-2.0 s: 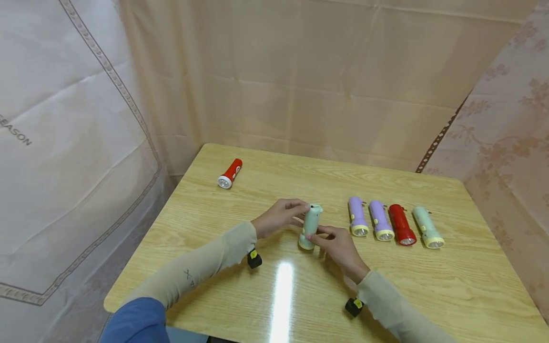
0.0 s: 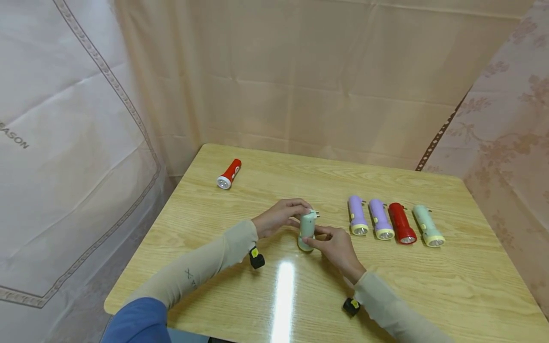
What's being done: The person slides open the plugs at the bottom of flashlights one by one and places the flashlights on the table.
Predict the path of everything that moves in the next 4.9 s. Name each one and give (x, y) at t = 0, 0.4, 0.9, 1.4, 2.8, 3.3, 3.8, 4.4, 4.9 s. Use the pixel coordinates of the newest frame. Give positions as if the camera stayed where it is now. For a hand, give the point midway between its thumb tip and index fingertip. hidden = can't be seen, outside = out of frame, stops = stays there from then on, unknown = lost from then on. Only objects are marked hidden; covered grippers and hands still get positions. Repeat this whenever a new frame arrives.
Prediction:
pale green flashlight with yellow rim: (307, 230) (305, 232) (305, 233) (306, 227) (303, 223) (313, 214) (324, 208) (333, 209) (333, 211)
left hand: (312, 212) (311, 212) (310, 210) (309, 210) (303, 206) (313, 198) (325, 193) (334, 194) (335, 198)
right hand: (307, 234) (305, 235) (305, 235) (306, 232) (306, 234) (316, 226) (328, 220) (337, 217) (337, 218)

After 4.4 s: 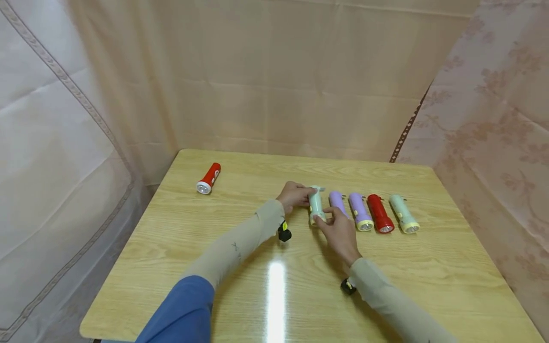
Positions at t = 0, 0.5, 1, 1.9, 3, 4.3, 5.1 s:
left hand: (316, 191) (317, 195) (315, 195) (313, 197) (293, 225) (278, 230) (239, 189)
right hand: (320, 214) (320, 215) (319, 214) (319, 212) (314, 230) (297, 243) (266, 223)

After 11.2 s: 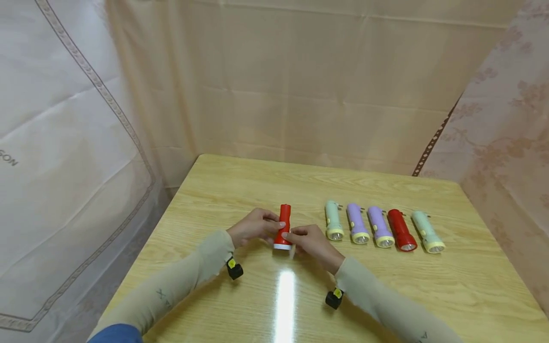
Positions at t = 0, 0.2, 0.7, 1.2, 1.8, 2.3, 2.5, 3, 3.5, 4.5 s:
red flashlight with white rim: (283, 227) (288, 231) (292, 238) (293, 238) (294, 237) (295, 238) (295, 238) stops
left hand: (284, 225) (288, 229) (293, 235) (293, 235) (295, 230) (297, 224) (297, 223) (298, 227) (299, 230) (296, 225)
right hand: (284, 237) (289, 241) (292, 248) (293, 248) (293, 244) (296, 244) (296, 245) (296, 247) stops

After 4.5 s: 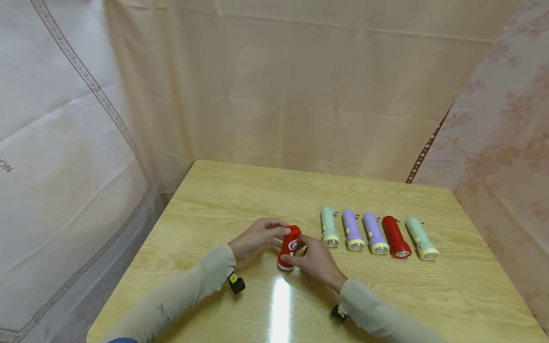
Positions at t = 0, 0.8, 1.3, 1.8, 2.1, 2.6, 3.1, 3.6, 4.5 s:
red flashlight with white rim: (289, 248) (286, 245) (285, 245) (285, 243) (285, 241) (283, 237) (284, 237) (285, 233) (298, 221)
left hand: (292, 230) (290, 228) (289, 226) (290, 223) (287, 227) (282, 222) (283, 224) (284, 220) (297, 209)
right hand: (287, 252) (286, 254) (284, 255) (284, 251) (283, 247) (286, 253) (287, 254) (288, 250) (300, 235)

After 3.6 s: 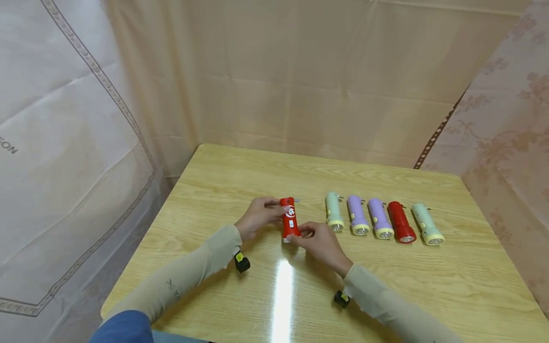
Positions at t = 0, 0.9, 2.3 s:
red flashlight with white rim: (290, 219) (303, 207) hidden
left hand: (288, 206) (302, 195) unknown
right hand: (293, 236) (304, 221) unknown

